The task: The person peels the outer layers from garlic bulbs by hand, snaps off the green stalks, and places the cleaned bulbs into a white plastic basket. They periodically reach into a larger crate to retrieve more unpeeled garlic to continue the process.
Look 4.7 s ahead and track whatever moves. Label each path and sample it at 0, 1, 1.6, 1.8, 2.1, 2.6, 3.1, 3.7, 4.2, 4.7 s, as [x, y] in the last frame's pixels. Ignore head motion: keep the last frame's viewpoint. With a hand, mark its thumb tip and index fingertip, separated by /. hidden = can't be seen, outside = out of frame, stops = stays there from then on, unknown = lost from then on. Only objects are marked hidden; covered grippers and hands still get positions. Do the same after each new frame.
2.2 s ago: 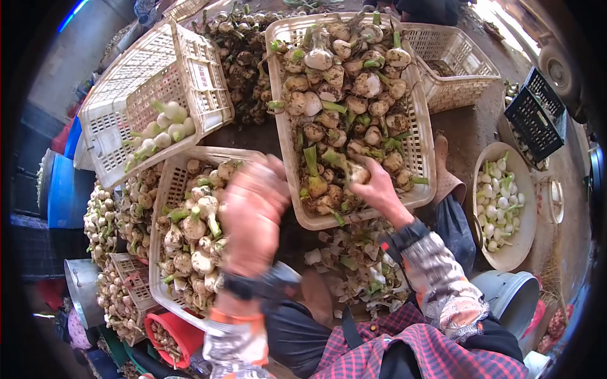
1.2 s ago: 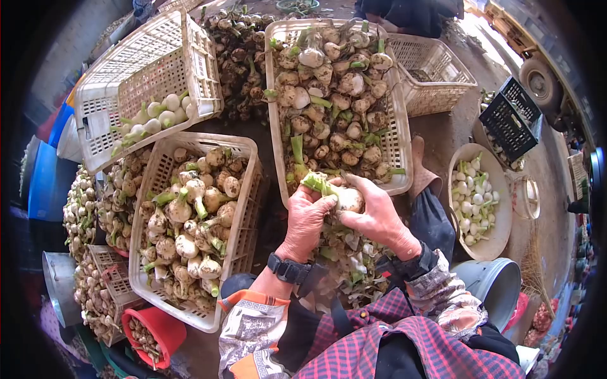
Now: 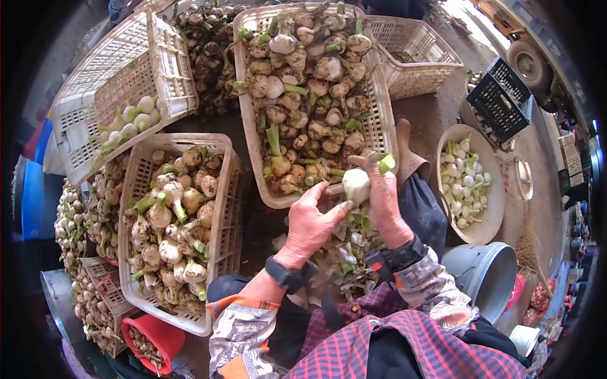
garlic bulb with green stalk: [357, 184] [343, 205] [357, 199] [346, 189] [346, 197] [377, 189] [317, 187] [326, 202] [211, 122] hidden
left hand: [347, 205]/[328, 187] [336, 208]/[325, 216] [341, 203]/[345, 195] [347, 201]/[342, 198] [339, 205]/[333, 205] [349, 224]/[342, 200] [323, 200]/[319, 170] [336, 215]/[329, 168] [189, 113]/[212, 105] [295, 166]/[308, 162]
right hand: [374, 155]/[354, 159] [348, 181]/[337, 185] [359, 175]/[339, 168] [355, 165]/[343, 176] [353, 172]/[340, 176] [392, 159]/[359, 157] [350, 193]/[345, 160] [366, 143]/[358, 145] [346, 170]/[330, 164] [332, 84]/[348, 69]

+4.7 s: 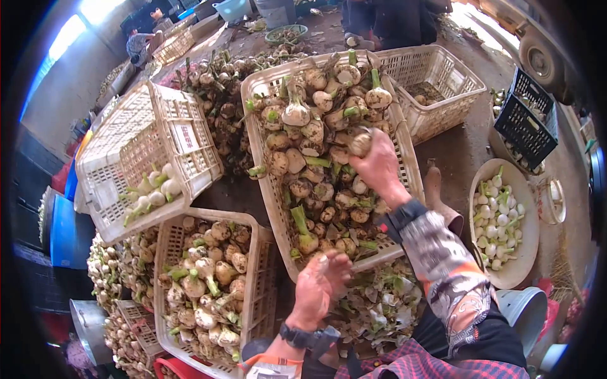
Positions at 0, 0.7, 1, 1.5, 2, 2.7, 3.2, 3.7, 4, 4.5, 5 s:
garlic bulb with green stalk: [359, 143] [340, 278] [346, 277] [362, 276] [367, 277] [377, 262] [360, 279] [378, 279] [361, 274] [369, 261] [368, 263]
left hand: [319, 258]/[332, 251] [325, 272]/[324, 250] [322, 277]/[324, 266] [345, 290]/[347, 284] [359, 285]/[354, 277] [348, 273]/[349, 268] [350, 284]/[349, 277] [348, 277]/[353, 272] [362, 287]/[349, 296] [360, 278]/[358, 270] [351, 274]/[355, 273]
right hand: [353, 156]/[369, 136] [349, 290]/[338, 278] [342, 293]/[344, 260] [357, 261]/[360, 250] [366, 264]/[362, 259] [388, 234]/[369, 235] [351, 274]/[351, 261] [399, 259]/[372, 256] [364, 252]/[358, 252] [381, 242]/[368, 235] [381, 240]/[368, 234]

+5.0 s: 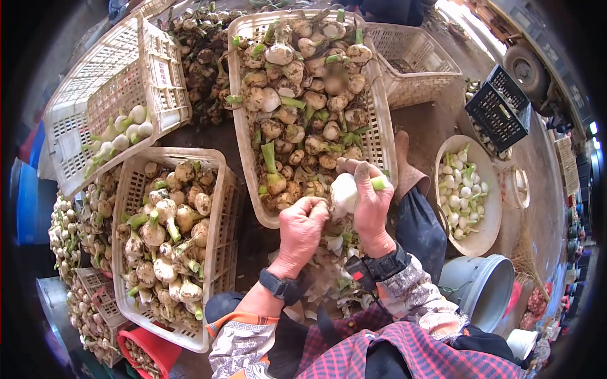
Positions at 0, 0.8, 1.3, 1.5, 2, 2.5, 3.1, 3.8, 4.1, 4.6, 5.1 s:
garlic bulb with green stalk: [345, 192] [361, 185] [354, 182] [341, 196] [281, 233] hidden hidden hidden hidden hidden hidden
garlic bulb with green stalk: hidden hidden hidden hidden hidden [337, 155] [319, 214] [319, 218] [325, 215] [349, 208] [345, 228]
left hand: [327, 205]/[330, 205] [313, 191]/[304, 181] [353, 242]/[363, 234] [333, 267]/[329, 224] [267, 215]/[268, 199] [223, 157]/[231, 148] [303, 206]/[301, 186] [289, 208]/[291, 205] [296, 219]/[300, 209] [342, 222]/[336, 210] [329, 231]/[328, 237]
right hand: [361, 165]/[346, 162] [381, 162]/[360, 158] [367, 165]/[354, 165] [346, 162]/[335, 170] [312, 221]/[300, 195] [332, 153]/[332, 153] [309, 235]/[326, 187] [321, 191]/[312, 197] [337, 188]/[327, 184] [367, 183]/[343, 176] [335, 216]/[325, 212]

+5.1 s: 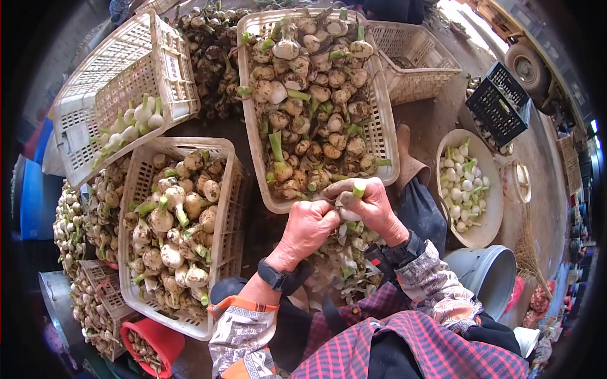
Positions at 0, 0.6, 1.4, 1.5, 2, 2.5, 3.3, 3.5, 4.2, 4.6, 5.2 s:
garlic bulb with green stalk: [349, 208] [352, 205] [388, 177] [391, 175] [362, 175] [105, 79] hidden hidden hidden hidden hidden
garlic bulb with long green stalk: hidden hidden hidden hidden hidden hidden [312, 179] [316, 189] [332, 200] [349, 195] [356, 173]
left hand: [334, 212]/[334, 219] [343, 203]/[343, 200] [343, 234]/[336, 238] [345, 237]/[337, 231] [356, 240]/[357, 228] [335, 232]/[336, 220] [317, 187]/[300, 174] [299, 185]/[301, 172] [312, 198]/[314, 193] [319, 197]/[324, 182] [353, 214]/[355, 211]
right hand: [340, 194]/[331, 192] [346, 189]/[336, 187] [415, 152]/[384, 143] [420, 152]/[387, 141] [381, 148]/[360, 149] [245, 100]/[243, 92] [319, 188]/[320, 184] [321, 207]/[331, 171] [343, 208]/[343, 184] [364, 185]/[346, 193] [374, 173]/[367, 157]

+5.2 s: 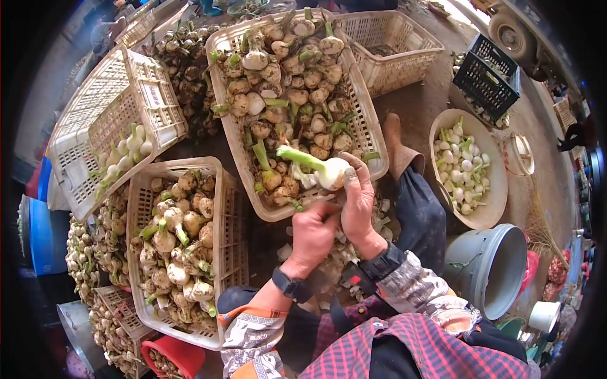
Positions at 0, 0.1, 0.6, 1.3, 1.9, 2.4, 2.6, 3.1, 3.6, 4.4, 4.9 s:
garlic bulb with long green stalk: [334, 173] [341, 174] [332, 194] [327, 205] [367, 173] [343, 215] [340, 212] [383, 184] hidden hidden hidden
garlic bulb with green stalk: hidden hidden hidden hidden hidden hidden hidden hidden [342, 142] [321, 202] [316, 210]
left hand: [339, 214]/[340, 210] [345, 221]/[347, 216] [314, 195]/[311, 181] [303, 199]/[302, 189] [336, 237]/[335, 225] [341, 216]/[343, 221] [339, 215]/[338, 219] [343, 245]/[342, 244] [346, 231]/[348, 225] [305, 195]/[309, 190] [304, 202]/[302, 188]
right hand: [352, 170]/[344, 155] [352, 171]/[347, 157] [338, 192]/[334, 175] [337, 184]/[324, 199] [388, 152]/[366, 152] [332, 204]/[334, 194] [335, 202]/[334, 197] [407, 155]/[377, 159] [343, 148]/[349, 134] [330, 217]/[315, 188] [328, 222]/[313, 193]

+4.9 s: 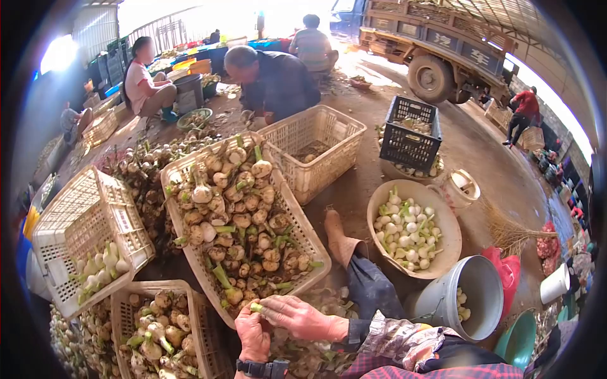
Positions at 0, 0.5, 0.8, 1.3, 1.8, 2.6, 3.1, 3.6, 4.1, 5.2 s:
garlic bulb with green stalk: [272, 316] [267, 294] [285, 287] [294, 303] [327, 272] hidden hidden hidden hidden hidden
garlic bulb with green stalk: hidden hidden hidden hidden hidden [289, 267] [288, 263] [269, 308] [278, 306] [284, 309]
left hand: [262, 310]/[258, 299] [261, 311]/[257, 301] [277, 322]/[276, 316] [289, 310]/[292, 311] [303, 338]/[301, 329] [304, 322]/[299, 321] [299, 318]/[298, 312] [264, 305]/[264, 298] [266, 310]/[260, 304] [291, 317]/[290, 320]
right hand: [283, 323]/[264, 304] [274, 292]/[275, 279] [289, 262]/[282, 269] [287, 289]/[284, 291] [333, 247]/[312, 256] [366, 216]/[369, 205] [294, 259]/[292, 249] [281, 314]/[271, 297] [282, 310]/[281, 295] [282, 298]/[281, 296]

